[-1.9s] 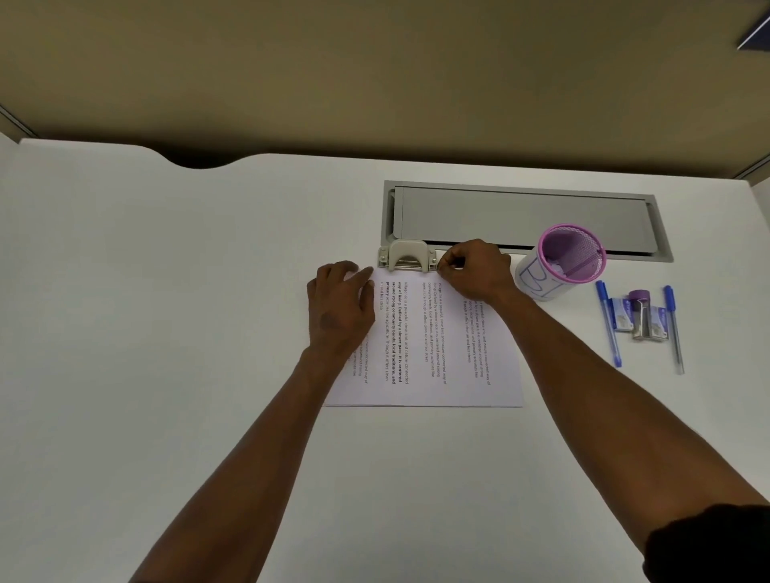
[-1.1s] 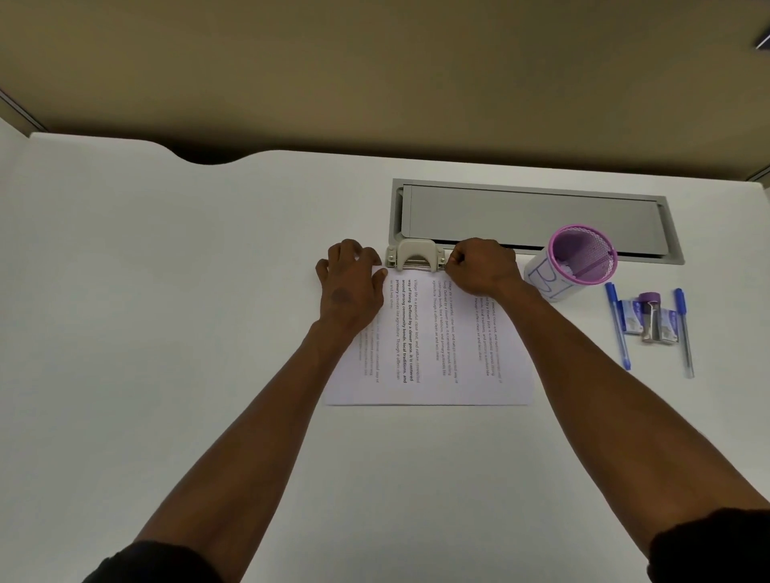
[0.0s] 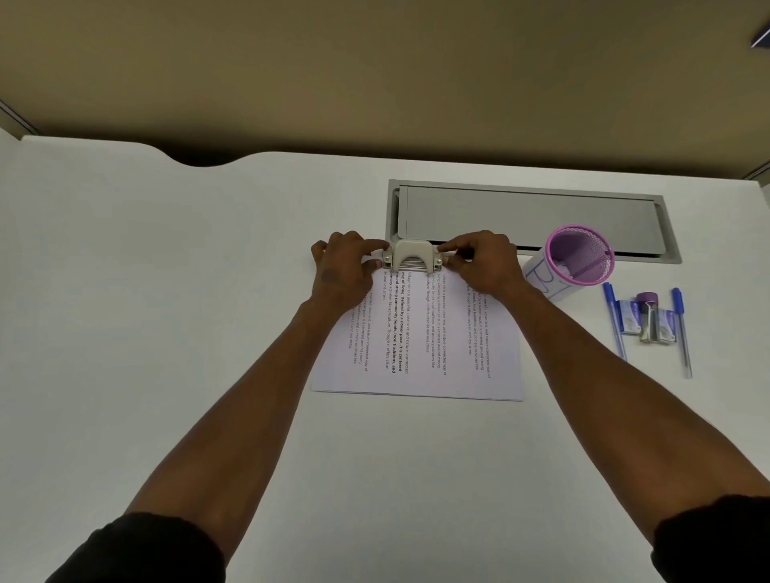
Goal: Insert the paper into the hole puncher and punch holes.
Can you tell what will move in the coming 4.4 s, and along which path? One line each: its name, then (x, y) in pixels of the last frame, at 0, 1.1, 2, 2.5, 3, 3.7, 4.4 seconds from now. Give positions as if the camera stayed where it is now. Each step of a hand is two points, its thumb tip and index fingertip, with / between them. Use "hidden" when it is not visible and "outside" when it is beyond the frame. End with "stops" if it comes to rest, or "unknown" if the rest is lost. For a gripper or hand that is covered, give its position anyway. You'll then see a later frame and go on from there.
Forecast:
left hand: (374, 257)/(382, 240) (403, 397)/(377, 318) (396, 377)/(376, 316) (396, 377)/(376, 317) (396, 376)/(374, 316) (396, 377)/(374, 315) (404, 401)/(374, 323)
right hand: (441, 257)/(440, 246) (415, 242)/(417, 237) (412, 247)/(424, 247) (411, 246)/(425, 247) (414, 240)/(423, 243) (468, 274)/(475, 245) (444, 270)/(451, 259)

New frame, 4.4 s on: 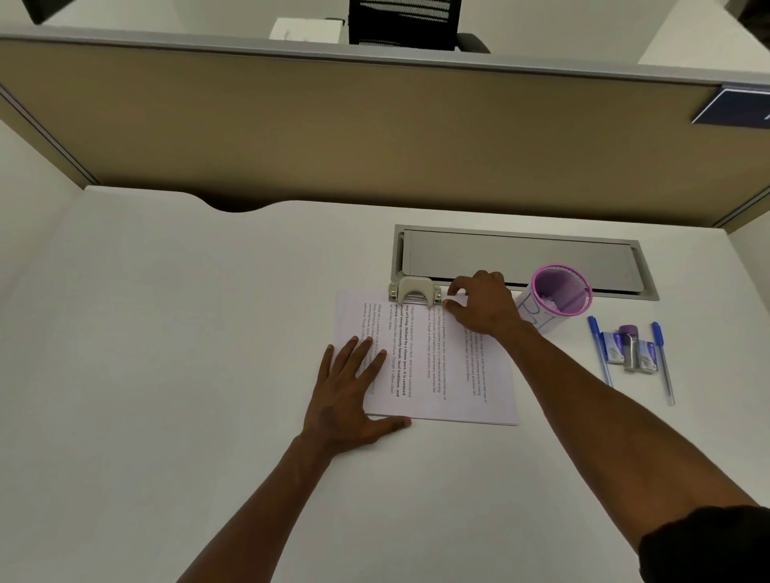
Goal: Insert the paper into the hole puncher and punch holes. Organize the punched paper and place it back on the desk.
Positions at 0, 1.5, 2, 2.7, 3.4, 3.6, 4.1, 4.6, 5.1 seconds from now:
stack of printed paper sheets: (423, 357) (423, 360) (426, 374) (428, 396) (419, 405) (421, 400) (416, 404) (425, 398) (429, 417)
white cup with pink rim: (555, 297) (555, 297) (555, 297) (555, 297) (555, 297) (589, 315) (619, 339) stops
left hand: (406, 420)/(380, 348) (418, 291)/(423, 272) (414, 288)/(423, 271) (435, 327)/(437, 318) (423, 326)/(422, 326) (409, 324)/(409, 323) (399, 325)/(400, 327) (372, 344)/(379, 340) (372, 377)/(375, 372)
right hand: (442, 302)/(449, 293) (447, 303)/(446, 301) (447, 315)/(446, 314) (448, 326)/(446, 325) (451, 313)/(460, 296) (517, 335)/(549, 318) (518, 377)/(544, 367) (490, 393)/(496, 384) (482, 407)/(479, 391)

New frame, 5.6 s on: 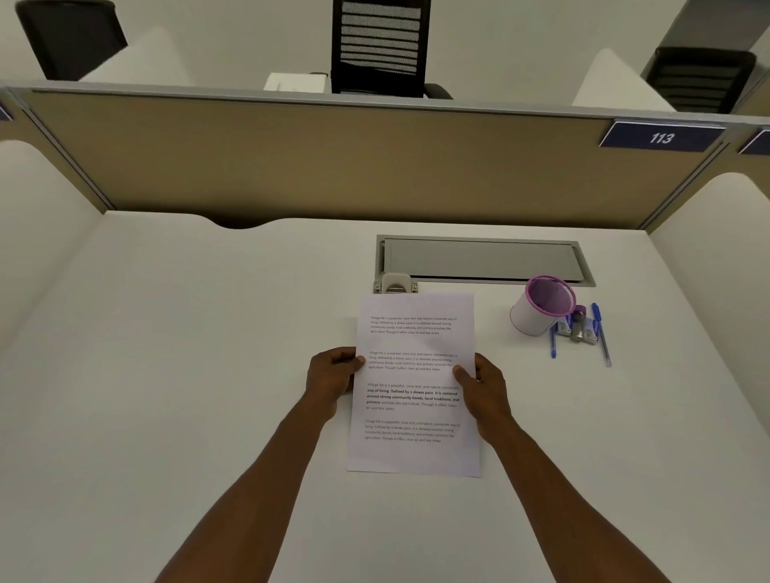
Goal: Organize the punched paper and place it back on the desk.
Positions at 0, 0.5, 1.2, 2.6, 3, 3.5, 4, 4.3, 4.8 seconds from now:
stack of printed paper sheets: (415, 381) (416, 387) (437, 361) (487, 336) (488, 333) (487, 327) (489, 331) (488, 328) (464, 300)
left hand: (362, 361)/(362, 353) (362, 367)/(361, 363) (383, 347)/(383, 340) (428, 344)/(430, 332) (431, 342)/(426, 331) (430, 336)/(430, 327) (434, 338)/(430, 324) (435, 336)/(431, 322) (399, 312)/(401, 305)
right hand: (456, 367)/(453, 357) (456, 373)/(453, 363) (484, 356)/(481, 343) (540, 352)/(545, 337) (541, 352)/(542, 336) (544, 346)/(544, 330) (540, 348)/(541, 332) (538, 346)/(540, 331) (526, 323)/(528, 303)

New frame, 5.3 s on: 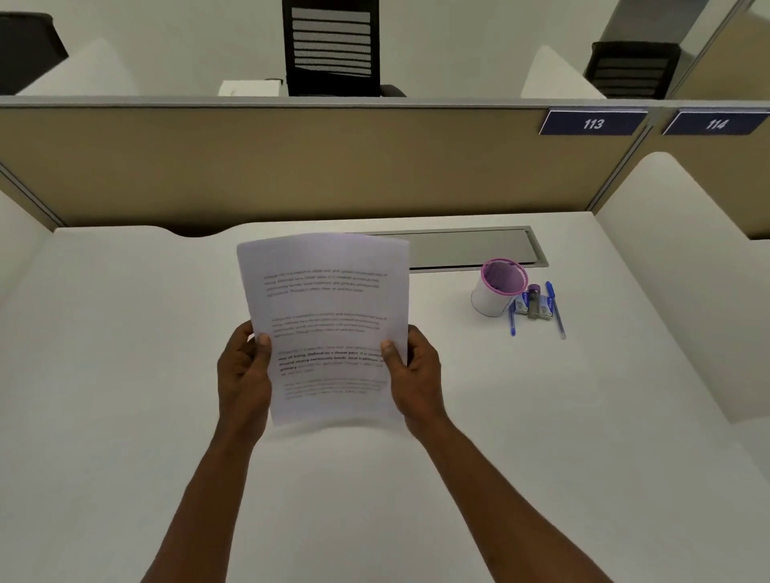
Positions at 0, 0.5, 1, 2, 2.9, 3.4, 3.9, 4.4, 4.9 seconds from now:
stack of printed paper sheets: (328, 327) (287, 327) (281, 331) (262, 322) (253, 314) (266, 301) stops
left hand: (265, 333)/(276, 323) (222, 339)/(238, 326) (226, 343)/(229, 329) (189, 342)/(212, 335) (180, 302)/(188, 298) (207, 284)/(205, 276) (217, 282)/(208, 277) (220, 285)/(210, 284) (219, 288)/(213, 288)
right hand: (386, 340)/(383, 332) (341, 338)/(336, 325) (322, 348)/(320, 326) (304, 348)/(303, 327) (295, 302)/(294, 297) (309, 290)/(310, 281) (305, 288)/(312, 280) (311, 297)/(303, 295) (307, 299)/(305, 295)

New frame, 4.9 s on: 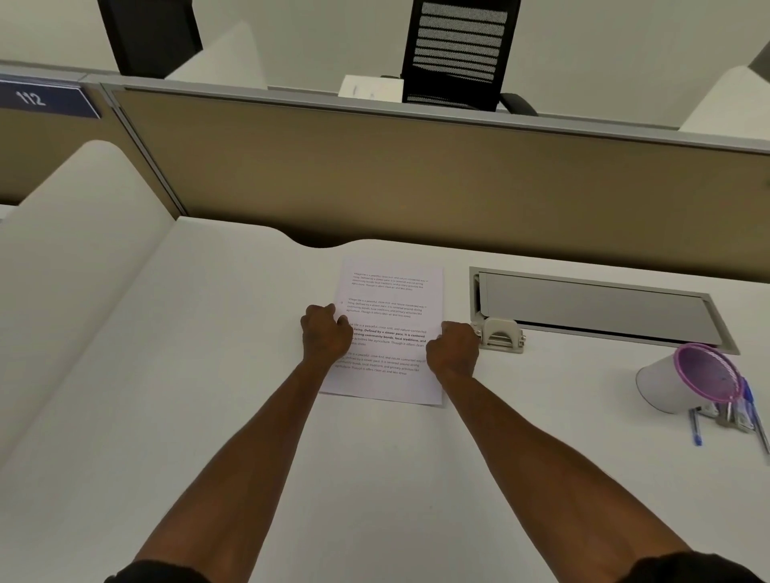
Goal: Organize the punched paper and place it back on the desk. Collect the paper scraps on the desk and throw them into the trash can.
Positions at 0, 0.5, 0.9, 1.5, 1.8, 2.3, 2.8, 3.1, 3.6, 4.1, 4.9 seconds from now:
small paper scraps: (570, 469) (570, 469) (570, 469) (570, 469) (564, 469) (567, 469) (588, 489) (567, 478) (576, 478) (575, 499) (567, 477)
left hand: (342, 317)/(331, 312) (346, 332)/(334, 314) (407, 411)/(404, 382) (548, 494)/(535, 444) (559, 499)/(543, 451) (550, 491)/(537, 451) (584, 518)/(576, 469) (555, 471)/(544, 425) (564, 493)/(549, 443) (582, 517)/(570, 468) (564, 511)/(555, 464)
right hand: (437, 347)/(434, 341) (465, 355)/(456, 356) (553, 434)/(548, 427) (622, 498)/(608, 467) (599, 491)/(580, 462) (598, 490)/(575, 458) (593, 520)/(595, 470) (580, 464)/(576, 423) (621, 488)/(608, 443) (592, 510)/(577, 460) (586, 504)/(584, 466)

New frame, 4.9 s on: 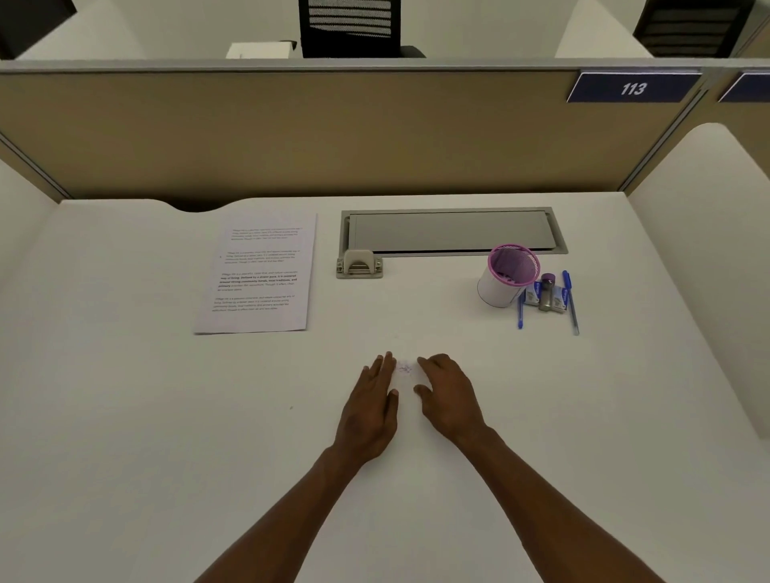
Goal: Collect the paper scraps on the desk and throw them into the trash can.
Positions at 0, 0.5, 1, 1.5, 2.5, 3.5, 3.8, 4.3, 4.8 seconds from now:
small paper scraps: (405, 367) (396, 367) (396, 367) (401, 367) (518, 248) (512, 263) (510, 263) hidden hidden
left hand: (392, 390)/(389, 356) (387, 377)/(382, 350) (396, 369)/(400, 369) (391, 369)/(398, 375) (515, 243)/(514, 242) (511, 251)/(506, 251) (511, 251)/(506, 250) (374, 319)/(373, 308) (353, 384)/(330, 353)
right hand: (418, 384)/(420, 357) (408, 374)/(400, 358) (407, 369)/(401, 371) (412, 371)/(405, 372) (523, 244)/(525, 246) (515, 251)/(524, 251) (508, 257)/(515, 252) (499, 268)/(507, 268) (401, 396)/(410, 340)

